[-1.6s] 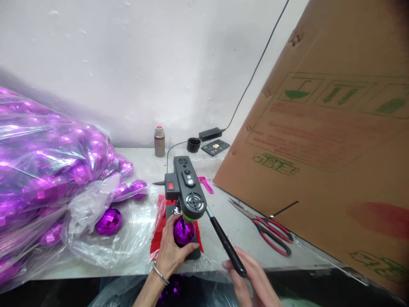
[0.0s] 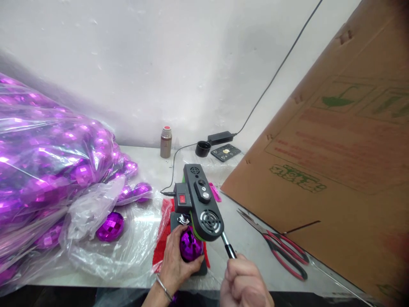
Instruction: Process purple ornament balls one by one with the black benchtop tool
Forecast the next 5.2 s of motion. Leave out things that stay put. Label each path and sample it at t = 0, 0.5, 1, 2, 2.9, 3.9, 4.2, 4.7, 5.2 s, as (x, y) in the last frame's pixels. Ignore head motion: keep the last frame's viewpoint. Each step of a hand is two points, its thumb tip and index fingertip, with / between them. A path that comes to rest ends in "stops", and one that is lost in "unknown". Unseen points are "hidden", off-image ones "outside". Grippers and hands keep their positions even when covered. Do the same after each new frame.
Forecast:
black benchtop tool's lever handle: (231, 253) (231, 254) (223, 257) (230, 250) (236, 247) (238, 246) (238, 245) (236, 248) (231, 252)
purple ornament ball: (111, 227) (111, 227) (111, 227) (106, 227) (162, 234) (189, 243) stops
left hand: (196, 255)/(186, 228) (196, 254)/(185, 228) (196, 252)/(185, 226) (114, 218)/(105, 218) (155, 220)/(156, 219) (196, 253)/(179, 226) (196, 253)/(182, 227) stops
right hand: (251, 284)/(227, 297) (251, 283)/(230, 302) (236, 285)/(218, 298) (240, 272)/(230, 295) (247, 260)/(245, 301) (248, 255)/(243, 294) (250, 258)/(244, 295) (250, 262)/(245, 299) (246, 279)/(230, 301)

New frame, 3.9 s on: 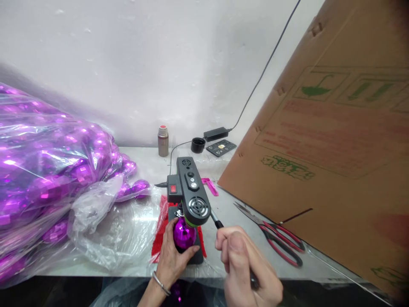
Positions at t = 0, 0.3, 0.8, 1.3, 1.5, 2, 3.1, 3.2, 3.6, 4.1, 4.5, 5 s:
black benchtop tool's lever handle: (220, 227) (221, 226) (219, 229) (217, 235) (218, 236) (217, 237) (215, 238) (213, 243) (218, 233) (217, 234) (217, 233) (218, 228)
purple ornament ball: (141, 189) (141, 189) (141, 189) (141, 189) (141, 189) (141, 189) (141, 189) (141, 189) (141, 189) (141, 189) (140, 188) (151, 215)
left hand: (193, 244)/(177, 220) (194, 244)/(180, 221) (194, 245)/(182, 219) (193, 245)/(182, 220) (192, 245)/(182, 220) (193, 244)/(182, 220) (192, 241)/(181, 219) (193, 241)/(181, 219) (192, 240)/(179, 217) (166, 258)/(168, 245) (148, 187)/(140, 177) (143, 207)/(152, 206)
right hand: (228, 234)/(222, 267) (230, 236)/(223, 267) (230, 240)/(225, 271) (228, 257)/(216, 277) (230, 258)/(214, 275) (231, 259)/(214, 276) (228, 260)/(211, 279) (226, 263)/(210, 280) (227, 247)/(216, 270) (224, 247)/(216, 273) (224, 247)/(217, 273) (230, 239)/(221, 269)

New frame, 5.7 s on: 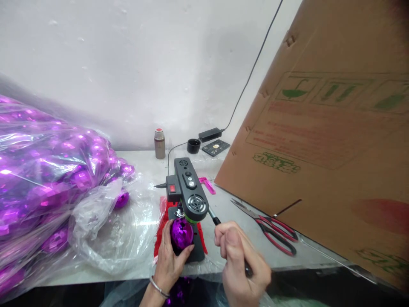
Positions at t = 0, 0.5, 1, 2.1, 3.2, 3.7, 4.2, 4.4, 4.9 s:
black benchtop tool's lever handle: (217, 222) (216, 220) (217, 224) (216, 230) (211, 234) (215, 226) stops
purple ornament ball: (181, 234) (188, 234) (186, 232) (185, 232) (185, 235) (183, 274) hidden hidden hidden
purple ornament ball: (121, 200) (121, 200) (121, 200) (121, 200) (121, 200) (121, 200) (120, 196) (126, 200) (146, 228)
left hand: (185, 242)/(170, 221) (190, 241)/(179, 221) (194, 241)/(181, 221) (193, 242)/(181, 221) (195, 242)/(181, 220) (184, 279)/(180, 256) (128, 192)/(124, 194) (136, 200)/(126, 193) (149, 231)/(143, 214)
right hand: (225, 230)/(217, 254) (226, 226)/(221, 254) (227, 232)/(220, 263) (230, 247)/(218, 268) (226, 255)/(212, 273) (223, 235)/(218, 262) (218, 238)/(216, 262) stops

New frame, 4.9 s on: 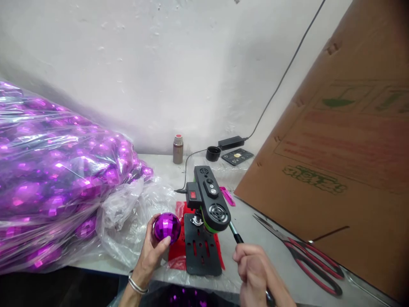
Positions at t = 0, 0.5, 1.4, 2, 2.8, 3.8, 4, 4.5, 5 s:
black benchtop tool's lever handle: (239, 240) (239, 240) (241, 232) (242, 234) (241, 242) (239, 244) stops
purple ornament ball: (167, 229) (163, 236) (181, 238) (201, 243) (204, 243) stops
left hand: (168, 233)/(160, 215) (154, 233)/(163, 229) (177, 235)/(179, 229) (205, 256)/(195, 226) (210, 256)/(198, 228) stops
right hand: (246, 255)/(240, 281) (244, 256)/(241, 283) (250, 238)/(244, 266) (250, 243)/(243, 268) (255, 262)/(245, 288) (258, 268)/(239, 287) (260, 270)/(240, 289) (258, 269)/(238, 288) (252, 261)/(237, 283)

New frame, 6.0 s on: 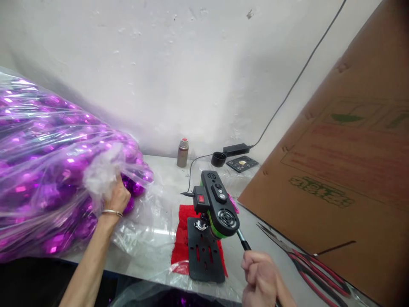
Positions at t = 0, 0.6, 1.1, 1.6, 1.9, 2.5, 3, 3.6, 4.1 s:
black benchtop tool's lever handle: (247, 246) (247, 248) (248, 246) (249, 243) (250, 241) stops
purple ornament ball: hidden (139, 192) (153, 194) (162, 220) (178, 238) (184, 244) (199, 247) (204, 250) (207, 249)
left hand: (122, 184)/(118, 170) (140, 197)/(136, 187) (158, 197)/(152, 187) (154, 212)/(166, 217) (170, 233)/(180, 232) (180, 235)/(180, 230) (207, 258)/(195, 230) (211, 265)/(201, 234) (215, 262)/(204, 235)

